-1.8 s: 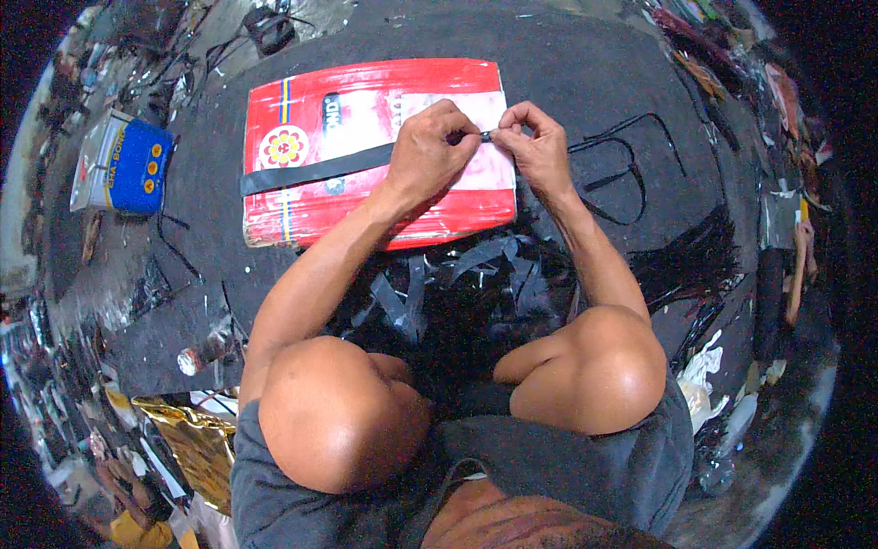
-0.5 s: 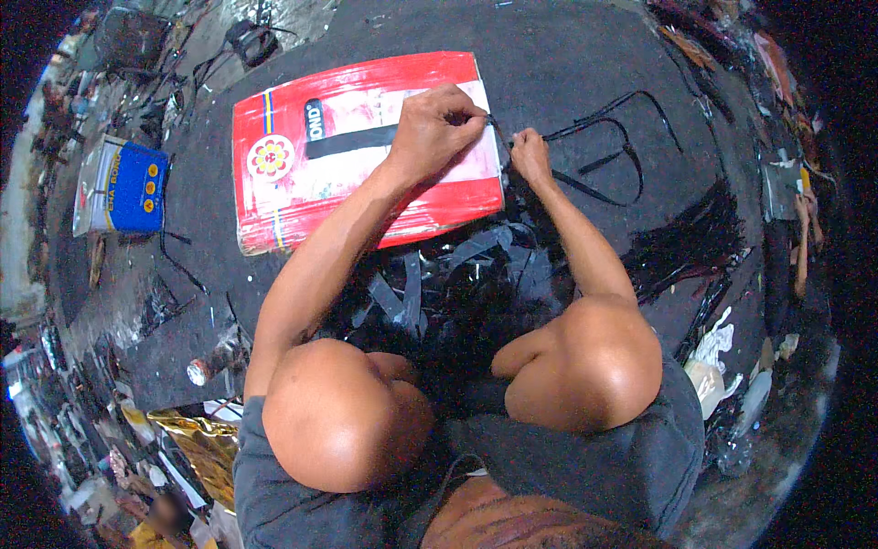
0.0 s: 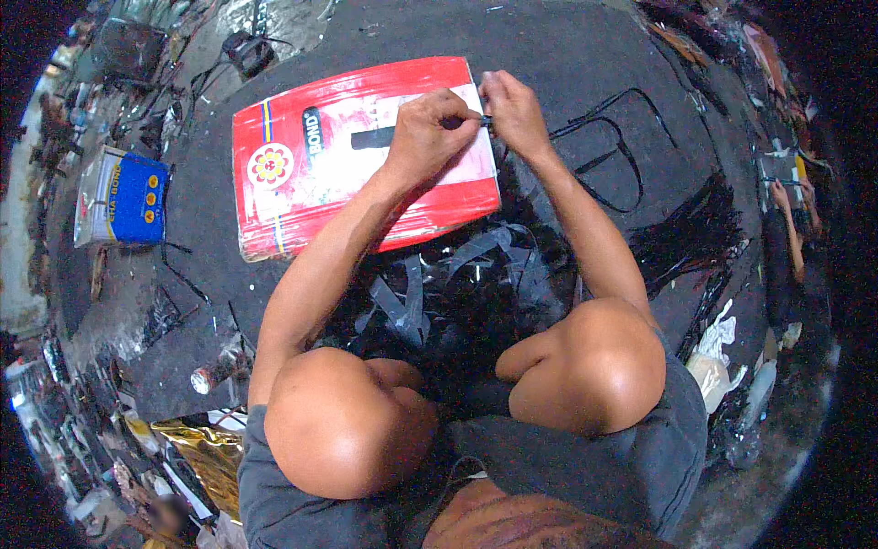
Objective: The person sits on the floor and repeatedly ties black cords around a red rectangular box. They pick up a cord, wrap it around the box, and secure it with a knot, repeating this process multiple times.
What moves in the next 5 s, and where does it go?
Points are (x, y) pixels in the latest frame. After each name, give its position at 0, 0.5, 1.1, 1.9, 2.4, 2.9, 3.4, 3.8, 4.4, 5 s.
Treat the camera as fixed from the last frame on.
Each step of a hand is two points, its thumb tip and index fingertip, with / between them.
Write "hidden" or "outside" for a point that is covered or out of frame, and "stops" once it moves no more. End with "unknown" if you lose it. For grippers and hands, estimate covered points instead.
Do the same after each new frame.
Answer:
black glossy strip: (491, 129) (501, 147) (502, 152) hidden hidden hidden hidden hidden hidden hidden
black glossy strip: hidden hidden hidden hidden (323, 160) (303, 156) (290, 154) (337, 153) (319, 165) (340, 156)
left hand: (474, 121)/(468, 121) (476, 120)/(474, 118) (470, 142)/(487, 120) (448, 308)/(450, 297) (215, 139)/(236, 136) (229, 231)/(204, 215) (177, 179)/(157, 144) (179, 202)/(183, 189) (380, 123)/(363, 83) (453, 137)/(450, 125)
right hand: (489, 79)/(483, 93) (501, 132)/(505, 142) (506, 140)/(509, 142) (552, 98)/(544, 90) (440, 223)/(424, 200) (472, 310)/(412, 226) (460, 142)/(463, 146) (441, 144)/(439, 124) (442, 132)/(450, 103) (473, 135)/(471, 120)

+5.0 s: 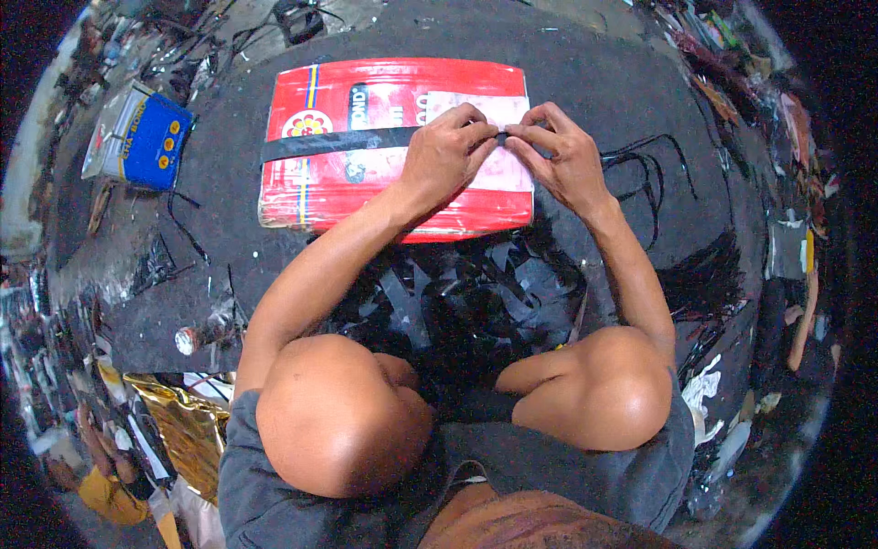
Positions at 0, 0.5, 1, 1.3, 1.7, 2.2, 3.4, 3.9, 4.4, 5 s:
black glossy strip: (377, 139) (377, 138) (376, 140) (381, 141) (389, 143) (386, 140) (534, 158) (531, 177) (567, 163) hidden
left hand: (495, 144)/(493, 132) (494, 140)/(493, 131) (493, 134)/(486, 130) (504, 135)/(496, 132) (523, 135)/(517, 132) (521, 136)/(516, 133) (521, 135)/(520, 131) (516, 148)/(527, 140) (510, 185)/(530, 165) (470, 282)/(467, 268)
right hand: (514, 146)/(515, 132) (514, 149)/(516, 132) (508, 136)/(521, 123) (518, 122)/(529, 129) (541, 128)/(534, 138) (530, 119)/(533, 124) (536, 144)/(536, 153) (535, 161)/(539, 165) (549, 170)/(556, 173) (521, 228)/(501, 162)

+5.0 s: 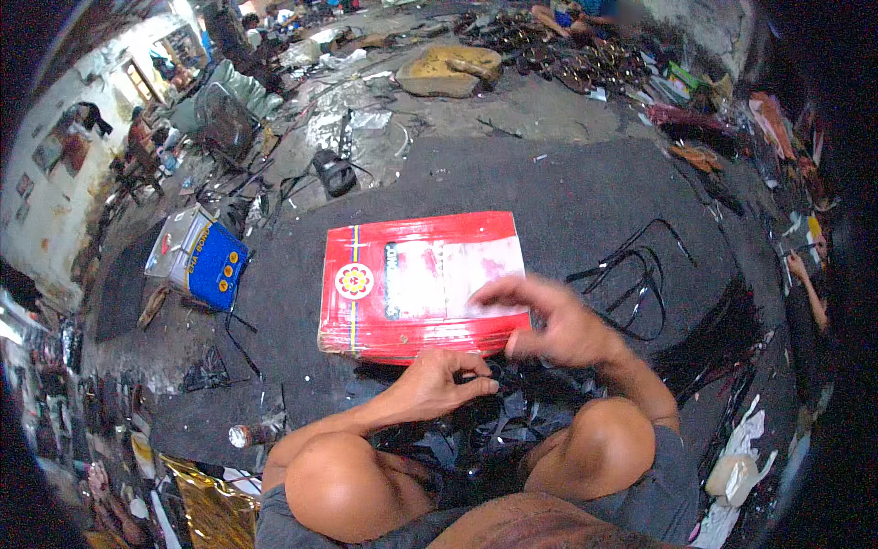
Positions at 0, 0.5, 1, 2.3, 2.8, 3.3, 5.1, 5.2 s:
black glossy strip: (491, 383) (414, 323) (384, 295) (405, 293) (406, 291) (406, 289) (527, 274) (532, 277)
left hand: (487, 390)/(485, 380) (361, 334)/(353, 317) (277, 300)/(274, 305) (496, 289)/(494, 278) (496, 283)/(491, 279) (496, 277)/(487, 274) (518, 277)/(517, 275) (517, 277)/(516, 275)
right hand: (509, 338)/(493, 295) (492, 347)/(492, 331) (502, 289)/(500, 292) (510, 290)/(510, 277) (509, 285)/(513, 274) (510, 278)/(512, 270) (546, 245)/(541, 252) (535, 238)/(528, 246)

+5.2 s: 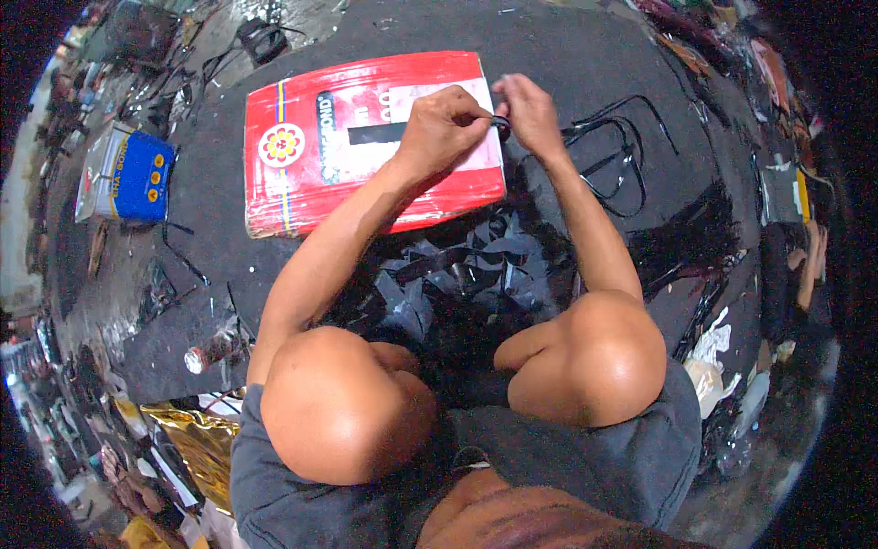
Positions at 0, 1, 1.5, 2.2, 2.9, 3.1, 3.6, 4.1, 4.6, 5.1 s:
black glossy strip: (501, 124) (511, 148) hidden hidden hidden hidden hidden hidden hidden hidden
black glossy strip: hidden hidden hidden (455, 156) (341, 136) (329, 146) (351, 148) stops
left hand: (485, 121)/(482, 119) (475, 146)/(490, 121) (448, 263)/(437, 261) (258, 170)/(248, 148) (221, 179)/(220, 196) (206, 183)/(203, 189) (455, 123)/(454, 104) (463, 133)/(462, 121) (459, 124)/(459, 119) (459, 122)/(454, 118)
right hand: (504, 81)/(495, 90) (517, 144)/(525, 154) (589, 89)/(588, 84) (499, 182)/(494, 135) (474, 113)/(474, 122) (456, 122)/(462, 121) (469, 128)/(475, 104) (482, 132)/(481, 117) (481, 133)/(482, 114) (476, 118)/(489, 111)

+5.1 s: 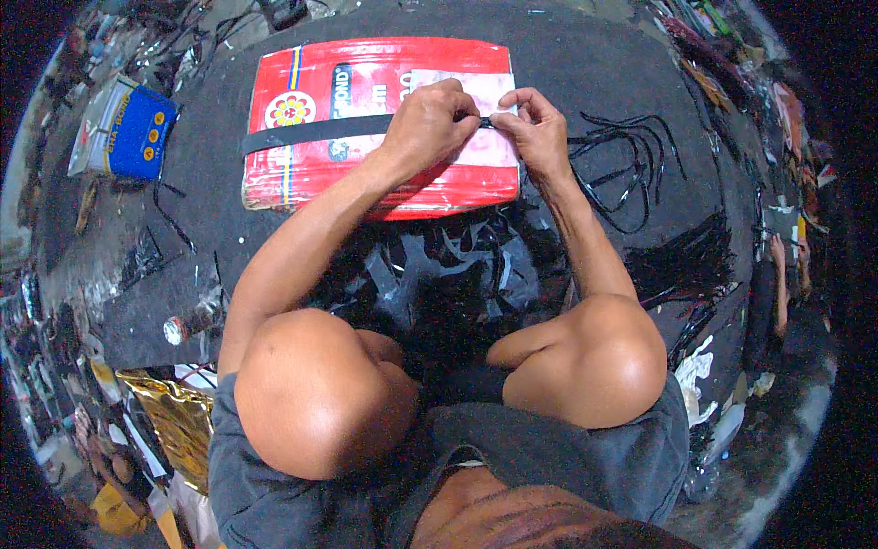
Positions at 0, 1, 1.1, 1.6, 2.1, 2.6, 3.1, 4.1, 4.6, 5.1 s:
black glossy strip: (359, 126) (367, 125) (368, 124) (517, 124) (515, 141) (514, 146) (514, 151) (527, 160) hidden hidden
black glossy strip: hidden hidden hidden hidden hidden hidden hidden hidden (462, 113) (368, 128)
left hand: (474, 119)/(470, 115) (500, 117)/(492, 115) (501, 117)/(494, 115) (509, 119)/(499, 116) (504, 119)/(504, 116) (505, 121)/(506, 116) (493, 136)/(507, 122) (494, 156)/(521, 118) (466, 120)/(475, 140) (279, 47)/(281, 54)
right hand: (492, 117)/(506, 112) (517, 81)/(518, 88) (520, 94)/(520, 100) (552, 112)/(540, 121) (517, 121)/(515, 131) (518, 132)/(519, 142) (516, 136)/(515, 145) (540, 150)/(541, 157) (479, 118)/(485, 117) (472, 210)/(449, 206)

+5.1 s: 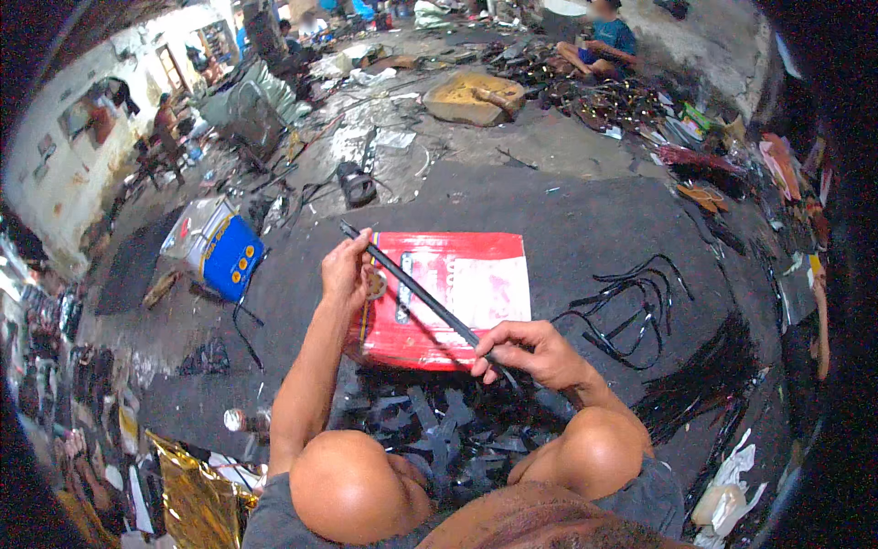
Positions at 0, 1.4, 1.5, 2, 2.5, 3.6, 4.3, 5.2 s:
black glossy strip: (428, 301) (469, 294) (468, 295) (432, 255) (446, 265) (535, 283) (539, 316) (484, 416)
left hand: (368, 230)/(369, 236) (438, 254)/(467, 254) (439, 252)/(466, 256) (361, 220)/(385, 215) (377, 237)/(400, 233) (447, 284)/(442, 274) (523, 306)/(512, 306) (479, 424)/(480, 414)
right hand: (494, 355)/(478, 353) (474, 309)/(474, 316) (474, 311)/(474, 318) (497, 285)/(489, 284) (511, 283)/(507, 271) (621, 265)/(616, 249) (521, 346)/(512, 315) (475, 435)/(468, 412)

